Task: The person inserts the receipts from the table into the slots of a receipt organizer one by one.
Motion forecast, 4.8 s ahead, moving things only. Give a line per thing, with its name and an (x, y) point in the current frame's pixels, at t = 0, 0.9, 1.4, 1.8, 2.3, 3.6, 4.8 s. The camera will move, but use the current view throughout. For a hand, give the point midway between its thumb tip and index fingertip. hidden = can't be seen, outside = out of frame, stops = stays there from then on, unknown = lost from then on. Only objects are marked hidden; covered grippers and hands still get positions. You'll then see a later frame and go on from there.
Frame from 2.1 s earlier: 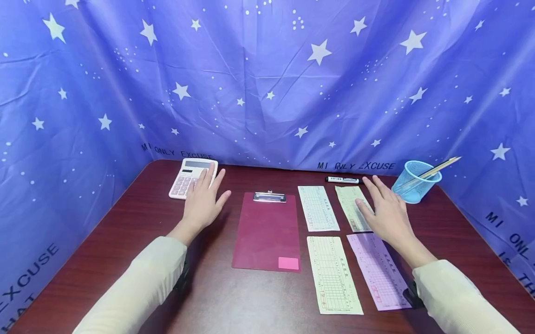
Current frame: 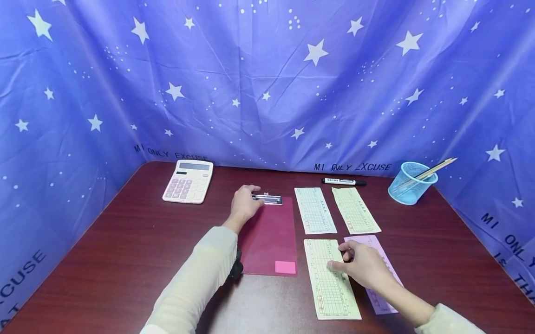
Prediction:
right hand: (338, 259) (339, 262) (340, 262) (340, 265) (339, 267) (338, 277) (345, 278)

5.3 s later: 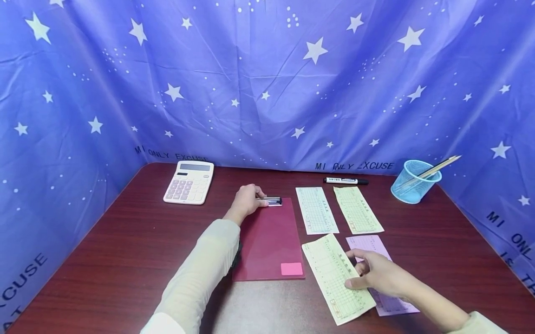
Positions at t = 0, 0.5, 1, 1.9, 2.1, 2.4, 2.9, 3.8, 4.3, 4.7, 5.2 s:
pale yellow receipt: (337, 276) (333, 256) (311, 247) (274, 246) (273, 246) (272, 247) (272, 243) (270, 227) (268, 220) stops
maroon clipboard receipt organizer: (267, 238) (268, 237) (267, 237) (267, 220) (267, 220) (267, 223) (267, 221) (268, 247) (268, 241) stops
right hand: (348, 274) (346, 250) (322, 236) (281, 232) (285, 232) (288, 238) (286, 242) (282, 227) (280, 219) (280, 220) (283, 217)

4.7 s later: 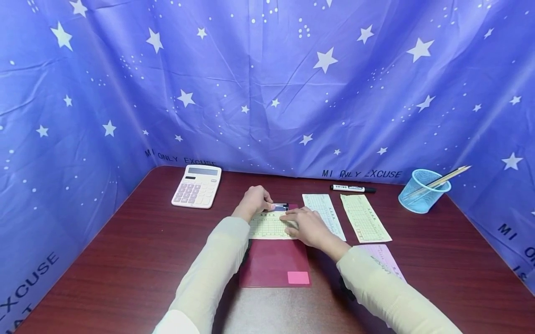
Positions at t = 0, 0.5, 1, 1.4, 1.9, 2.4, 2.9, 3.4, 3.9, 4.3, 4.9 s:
right hand: (287, 225) (290, 222) (293, 218) (292, 216) (293, 215) (291, 218) stops

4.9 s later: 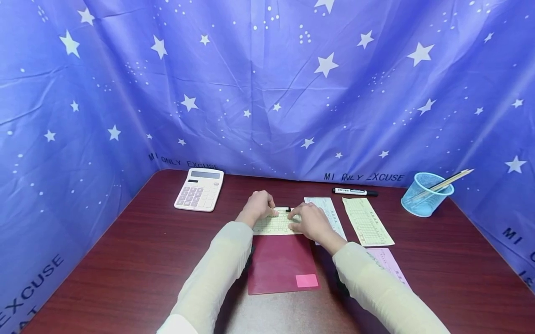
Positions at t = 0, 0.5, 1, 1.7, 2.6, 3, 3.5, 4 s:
right hand: (293, 223) (299, 216) (301, 229) (298, 234) stops

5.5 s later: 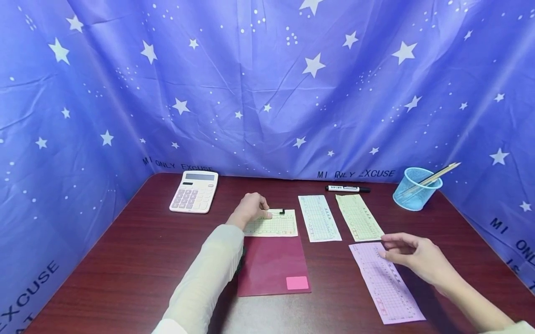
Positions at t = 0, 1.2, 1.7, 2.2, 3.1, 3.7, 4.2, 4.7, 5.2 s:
pink-purple receipt: (385, 281) (385, 282) (387, 282) (386, 278) (340, 246) (286, 248) (274, 241) (273, 236) (272, 237)
maroon clipboard receipt organizer: (272, 250) (272, 250) (272, 249) (272, 250) (272, 249) (273, 273) (273, 263) (273, 258) (273, 258)
right hand: (388, 248) (398, 281) (399, 281) (403, 276) (358, 239) (301, 239) (286, 232) (284, 225) (280, 242)

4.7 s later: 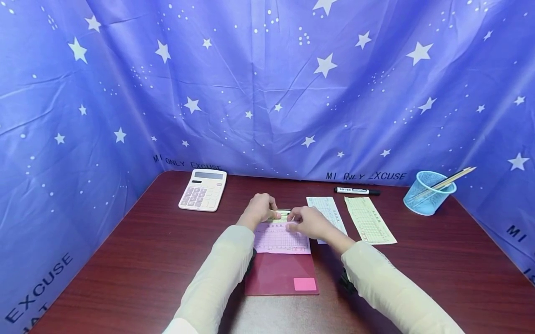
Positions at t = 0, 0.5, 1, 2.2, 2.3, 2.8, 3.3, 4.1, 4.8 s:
pink-purple receipt: (281, 237) (280, 238) (278, 233) (277, 228) stops
right hand: (292, 226) (288, 243) (287, 238) (284, 233) (284, 232) (285, 231) (288, 234) (288, 233) (296, 228)

